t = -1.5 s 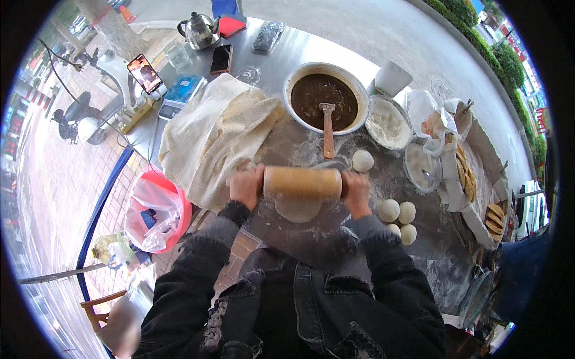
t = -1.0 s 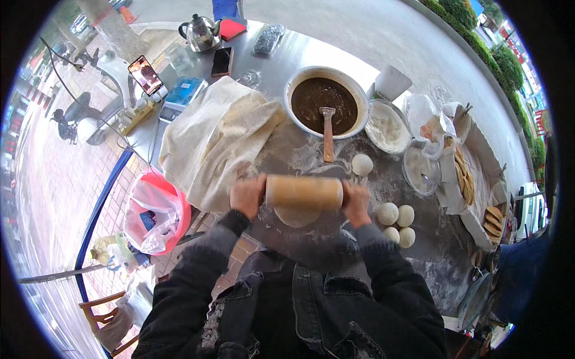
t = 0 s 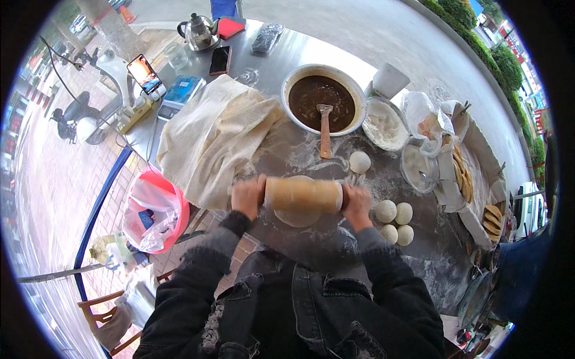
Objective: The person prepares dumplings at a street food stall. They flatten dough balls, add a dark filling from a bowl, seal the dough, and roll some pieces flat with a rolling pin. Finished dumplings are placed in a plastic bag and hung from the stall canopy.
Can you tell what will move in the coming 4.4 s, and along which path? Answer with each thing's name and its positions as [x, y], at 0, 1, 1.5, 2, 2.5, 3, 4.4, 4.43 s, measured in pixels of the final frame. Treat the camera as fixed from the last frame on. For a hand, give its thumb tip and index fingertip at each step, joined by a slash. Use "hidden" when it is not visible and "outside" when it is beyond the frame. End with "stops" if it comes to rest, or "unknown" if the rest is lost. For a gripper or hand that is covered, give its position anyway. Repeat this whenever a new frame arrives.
wooden rolling pin: [303, 195] [378, 233] [325, 227] [309, 223] [317, 208] [314, 229] [318, 209] [323, 200]
flattened dough disc: [297, 214] [335, 210] stops
left hand: [258, 188]/[260, 183] [316, 215]/[317, 211] [276, 206]/[283, 190] [275, 195]/[276, 191] [285, 181]/[287, 178] [276, 200]/[282, 197] [286, 182]/[290, 180] [290, 175]/[295, 173]
right hand: [341, 197]/[344, 194] [377, 265]/[383, 264] [344, 251]/[352, 248] [340, 240]/[346, 239] [347, 227]/[352, 225] [343, 250]/[347, 244] [346, 235]/[349, 231] [350, 228]/[352, 224]

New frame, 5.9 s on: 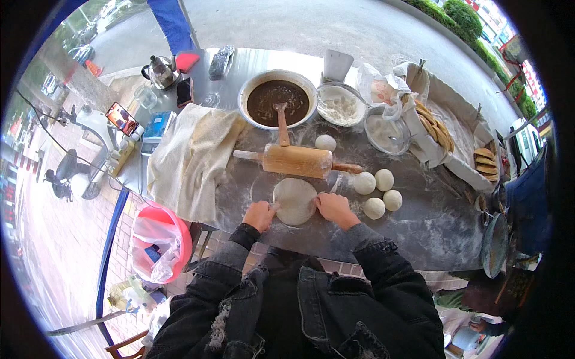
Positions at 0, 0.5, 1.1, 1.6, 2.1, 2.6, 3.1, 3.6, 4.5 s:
right hand: [315, 198]/[321, 201] [309, 197]/[317, 199] [307, 196]/[316, 200] [305, 195]/[314, 198] [305, 192]/[315, 193] [306, 192]/[314, 194] [302, 191]/[310, 194] [301, 196]/[309, 198] [299, 196]/[308, 199]

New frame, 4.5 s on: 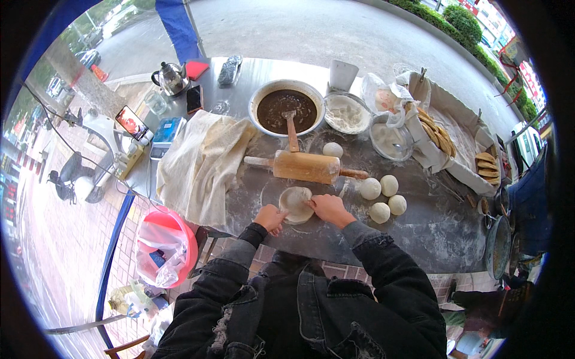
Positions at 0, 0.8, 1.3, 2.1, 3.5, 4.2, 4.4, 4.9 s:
flattened dough disc: [296, 205] [293, 206] [291, 207] [286, 212] hidden hidden hidden hidden
electric plug with cord: [67, 123] [67, 123] [67, 123] [67, 123] [67, 123] [48, 44] hidden hidden
left hand: [291, 211]/[281, 227] [288, 213]/[278, 227] [287, 216]/[276, 227] [281, 217]/[272, 230] [73, 157]/[73, 154] [66, 133]/[67, 130] [47, 141]/[47, 133] unknown
right hand: [306, 202]/[316, 205] [302, 202]/[310, 204] [299, 201]/[308, 204] [295, 208]/[304, 209] [293, 153]/[293, 161] [316, 10]/[325, 25] unknown

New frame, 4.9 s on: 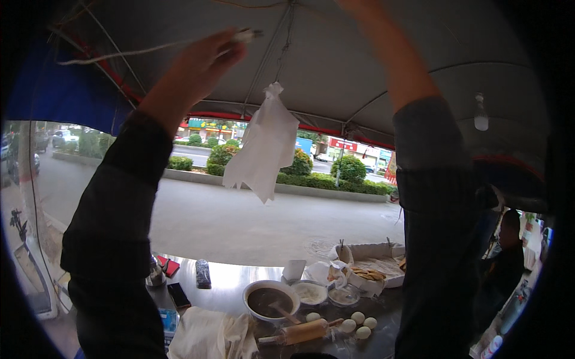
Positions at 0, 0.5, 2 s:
electric plug with cord: [246, 35] outside hidden
left hand: [241, 52]/[233, 37] outside [286, 318]/[290, 321]
right hand: outside outside [372, 280]/[364, 286]

